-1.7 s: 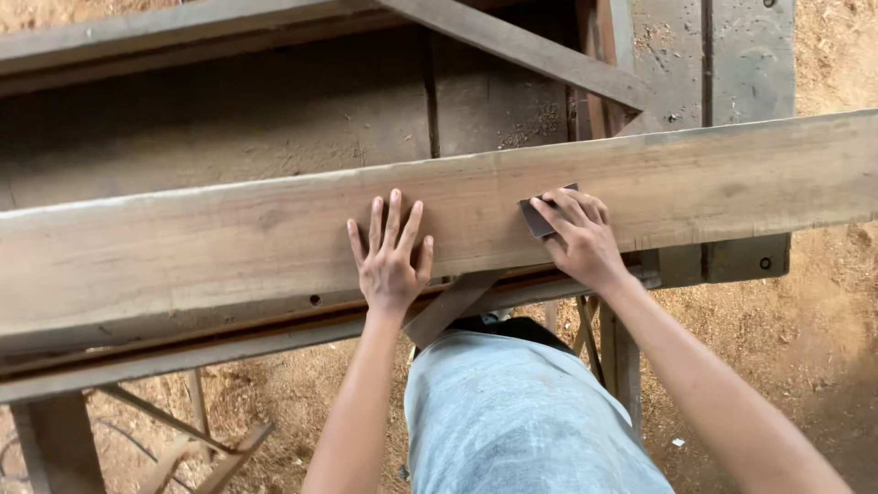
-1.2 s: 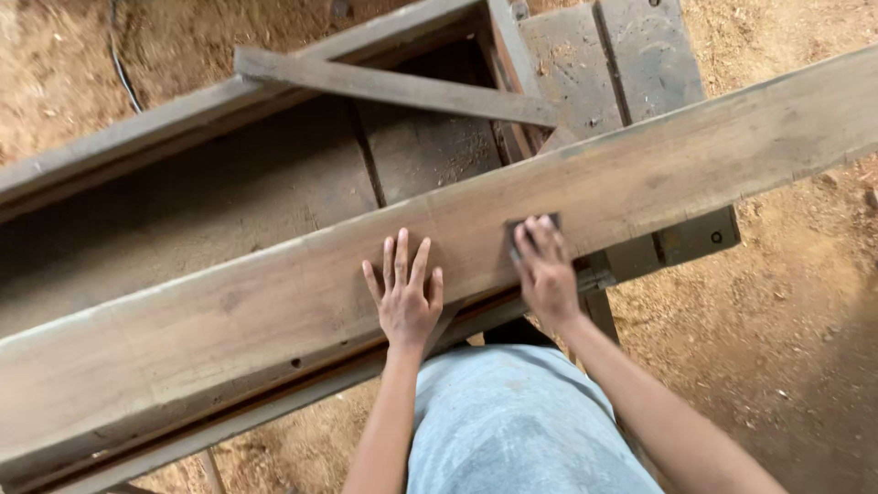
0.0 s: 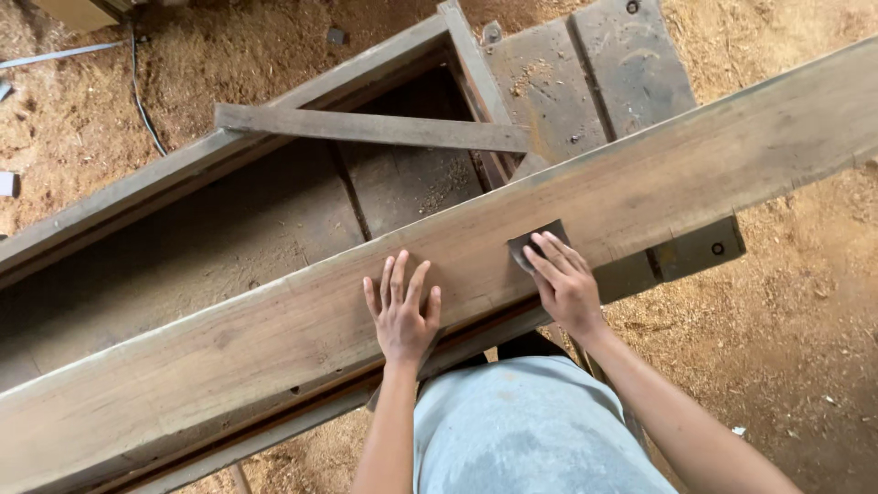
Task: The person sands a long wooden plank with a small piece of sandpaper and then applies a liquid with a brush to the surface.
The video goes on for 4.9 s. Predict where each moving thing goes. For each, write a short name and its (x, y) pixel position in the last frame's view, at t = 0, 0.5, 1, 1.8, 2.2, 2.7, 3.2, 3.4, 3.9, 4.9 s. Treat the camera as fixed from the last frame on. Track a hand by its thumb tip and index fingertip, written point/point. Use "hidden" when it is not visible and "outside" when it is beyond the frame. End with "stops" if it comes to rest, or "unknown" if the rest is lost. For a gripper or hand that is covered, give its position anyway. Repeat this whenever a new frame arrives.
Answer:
small dark sandpaper piece: (538, 246) (547, 249) (523, 278) (595, 248) (639, 225) (600, 215) (595, 216) (596, 218) (531, 250) (542, 218)
left hand: (438, 283)/(428, 256) (431, 283)/(421, 253) (426, 282)/(415, 254) (502, 271)/(499, 250) (504, 268)/(497, 245) (491, 263)/(491, 252) (492, 269)/(485, 252) (492, 260)/(486, 249) (486, 261)/(483, 246) (438, 298)/(429, 282)
right hand: (535, 262)/(528, 244) (530, 265)/(525, 255) (513, 294)/(511, 287) (585, 255)/(585, 248) (625, 232)/(625, 224) (576, 231)/(577, 216) (576, 236)/(577, 224) (577, 234)/(576, 221) (537, 260)/(524, 249) (528, 245)/(520, 234)

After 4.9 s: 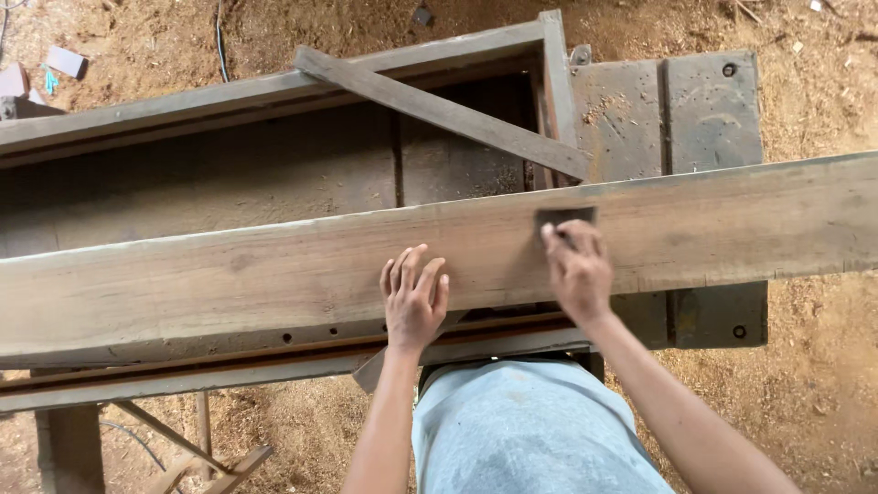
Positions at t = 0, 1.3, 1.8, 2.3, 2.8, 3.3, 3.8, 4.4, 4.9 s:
small dark sandpaper piece: (564, 225) (528, 232) (539, 244) (529, 250) (535, 245) (528, 259) (620, 274) (656, 254) (592, 253)
left hand: (445, 275)/(441, 257) (426, 267)/(422, 248) (444, 274)/(440, 253) (449, 271)/(445, 253) (449, 271)/(445, 254) (449, 274)/(445, 256) (494, 281)/(494, 259) (509, 261)/(509, 248) (497, 262)/(492, 245)
right hand: (543, 248)/(539, 235) (518, 258)/(508, 248) (525, 270)/(519, 253) (520, 274)/(516, 256) (526, 269)/(521, 250) (529, 285)/(518, 273) (601, 281)/(598, 277) (638, 263)/(637, 268) (571, 272)/(567, 264)

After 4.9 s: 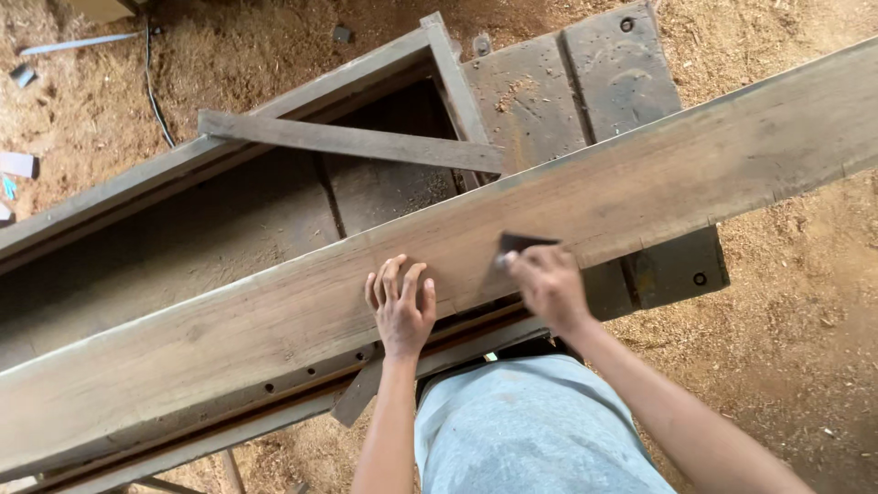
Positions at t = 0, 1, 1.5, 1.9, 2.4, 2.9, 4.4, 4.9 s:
small dark sandpaper piece: (524, 250) (473, 251) (468, 243) (473, 234) (492, 220) (487, 231) (454, 287) (452, 294)
paintbrush with orange-tipped handle: hidden hidden hidden hidden hidden hidden (414, 292) (488, 308)
left hand: (430, 279)/(421, 264) (398, 275)/(392, 261) (398, 286)/(390, 267) (399, 284)/(390, 269) (411, 296)/(406, 288) (454, 341)/(445, 336) (410, 323)/(408, 305) (415, 316)/(398, 288)
right hand: (507, 273)/(501, 267) (465, 270)/(449, 263) (449, 275)/(439, 259) (464, 262)/(452, 253) (467, 254)/(456, 245) (461, 262)/(452, 249) (455, 318)/(444, 280) (473, 299)/(492, 275)

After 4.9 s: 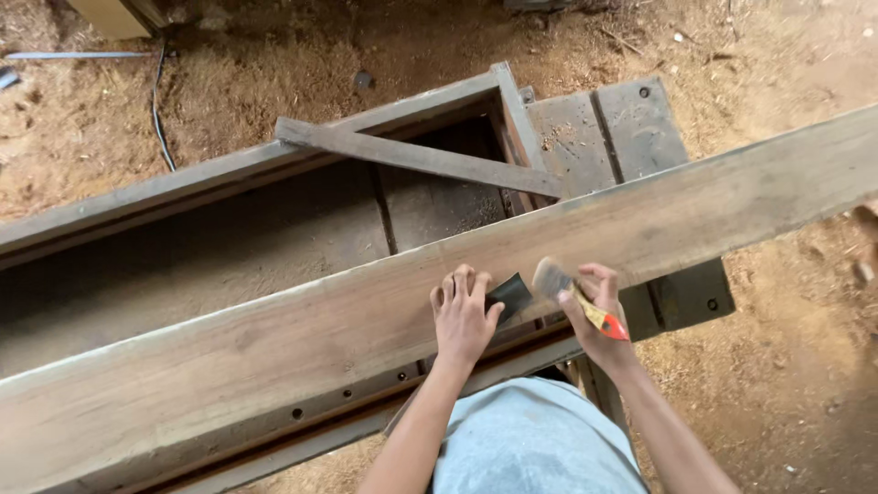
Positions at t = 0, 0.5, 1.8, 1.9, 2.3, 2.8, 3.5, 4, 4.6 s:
small dark sandpaper piece: (508, 296) (464, 269) (455, 199) stops
paintbrush with orange-tipped handle: (579, 299) (554, 284) (528, 239) (518, 237) (537, 225) (527, 223) (559, 225) (554, 228) (538, 265)
left hand: (501, 306)/(488, 279) (461, 270)/(449, 264) (476, 260)/(469, 240) (473, 268)/(468, 250) (464, 275)/(459, 257) (461, 278)/(456, 260) (463, 274)/(459, 261) (464, 272)/(460, 260) (473, 270)/(471, 253)
right hand: (567, 289)/(581, 270) (557, 282)/(545, 281) (527, 242)/(524, 241) (525, 232)/(521, 230) (538, 223)/(535, 225) (536, 215)/(533, 218) (551, 232)/(547, 229) (545, 240)/(541, 238) (534, 269)/(532, 263)

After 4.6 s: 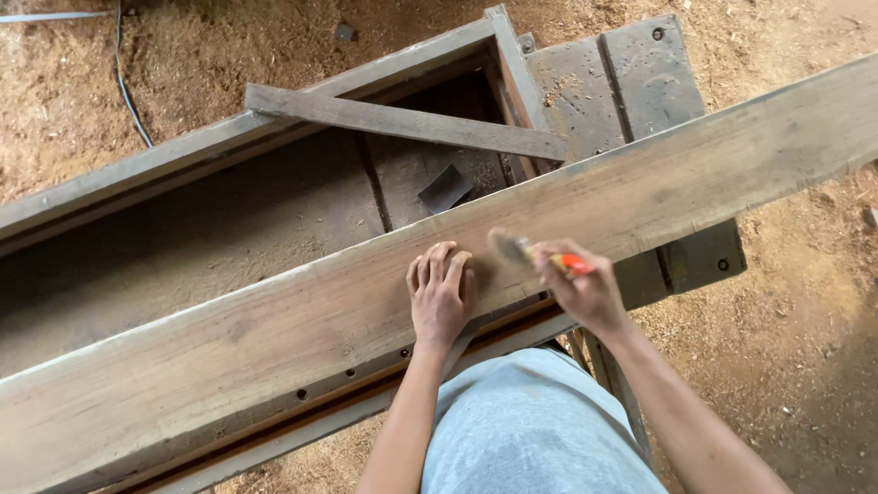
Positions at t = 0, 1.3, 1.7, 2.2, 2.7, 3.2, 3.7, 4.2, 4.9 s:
paintbrush with orange-tipped handle: (539, 255) (567, 264) (560, 294) (591, 294) (605, 276) (593, 268) (613, 243) (585, 266) (593, 274)
left hand: (471, 266)/(468, 248) (484, 258)/(485, 239) (491, 260)/(490, 244) (506, 264)/(502, 245) (509, 256)/(506, 241) (514, 253)/(507, 239) (512, 249)/(507, 239) (510, 252)/(505, 241) (504, 276)/(505, 260)
right hand: (536, 260)/(533, 254) (557, 266)/(554, 269) (564, 296)/(560, 292) (588, 294)/(586, 292) (600, 274)/(597, 279) (600, 268)/(598, 267) (599, 236)/(600, 243) (594, 261)/(591, 263) (582, 276)/(579, 279)

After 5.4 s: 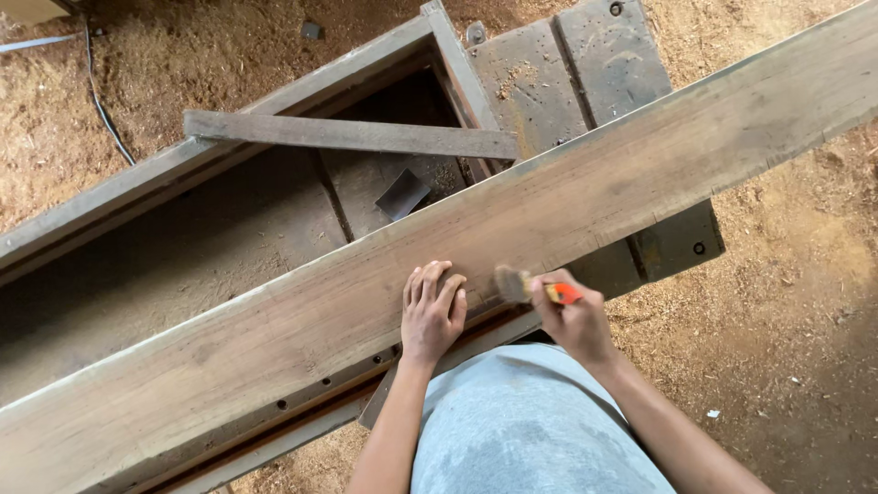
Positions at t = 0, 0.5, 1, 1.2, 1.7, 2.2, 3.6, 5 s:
paintbrush with orange-tipped handle: (536, 288) (521, 286) (539, 274) (513, 282) (500, 288) (538, 288) (483, 312) (533, 296)
left hand: (463, 289)/(461, 276) (458, 291)/(458, 277) (457, 290)/(456, 278) (456, 289)/(456, 278) (456, 289)/(456, 276) (443, 293)/(443, 281) (403, 318)/(400, 305) (450, 295)/(447, 269)
right hand: (536, 284)/(536, 288) (528, 277)/(534, 286) (530, 265)/(537, 276) (514, 277)/(520, 284) (503, 284)/(508, 286) (523, 291)/(526, 295) (475, 310)/(481, 308) (529, 308)/(527, 300)

